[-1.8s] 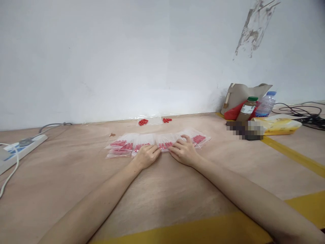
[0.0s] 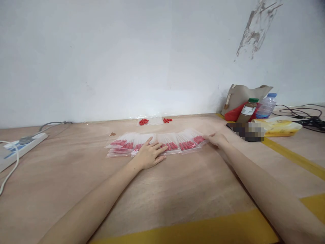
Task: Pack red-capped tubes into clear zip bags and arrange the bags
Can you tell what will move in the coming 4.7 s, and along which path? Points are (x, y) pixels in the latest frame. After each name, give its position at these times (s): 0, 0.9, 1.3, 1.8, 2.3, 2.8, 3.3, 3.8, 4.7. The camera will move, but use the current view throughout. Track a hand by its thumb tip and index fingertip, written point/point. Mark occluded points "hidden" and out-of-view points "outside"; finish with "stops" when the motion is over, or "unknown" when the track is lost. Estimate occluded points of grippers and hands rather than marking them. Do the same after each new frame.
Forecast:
stack of zip bags with red-capped tubes: (145, 142) (143, 143) (145, 142) (145, 142) (145, 142) (144, 142) (144, 143) (145, 142) (157, 141)
stack of zip bags with red-capped tubes: (187, 142) (179, 141) (181, 141) (181, 141) (181, 141) (181, 141) (180, 141) (178, 141) (190, 140)
left hand: (166, 157)/(169, 148) (167, 151)/(166, 142) (163, 150)/(164, 149) (161, 147)/(163, 147) (159, 146)/(161, 147) (161, 148)/(161, 150) (161, 149)/(160, 152) (163, 150)/(164, 151) (155, 150)/(159, 141)
right hand: (202, 136)/(209, 140) (187, 134)/(191, 136) (172, 138)/(177, 137) (178, 147)/(174, 145) (181, 144)/(180, 146) (169, 148)/(169, 147) (170, 147)/(169, 147) (185, 144)/(185, 147) (182, 144)/(178, 141)

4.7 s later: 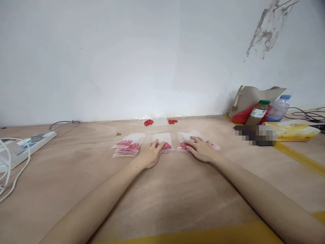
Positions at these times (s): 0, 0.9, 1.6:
stack of zip bags with red-capped tubes: (162, 142) (178, 139) (167, 142)
stack of zip bags with red-capped tubes: (197, 142) (208, 143) (208, 143)
left hand: (160, 151)/(165, 142) (128, 147)/(130, 143) (167, 148)/(169, 145)
right hand: (188, 146)/(184, 142) (168, 152)/(167, 146) (171, 150)/(171, 141)

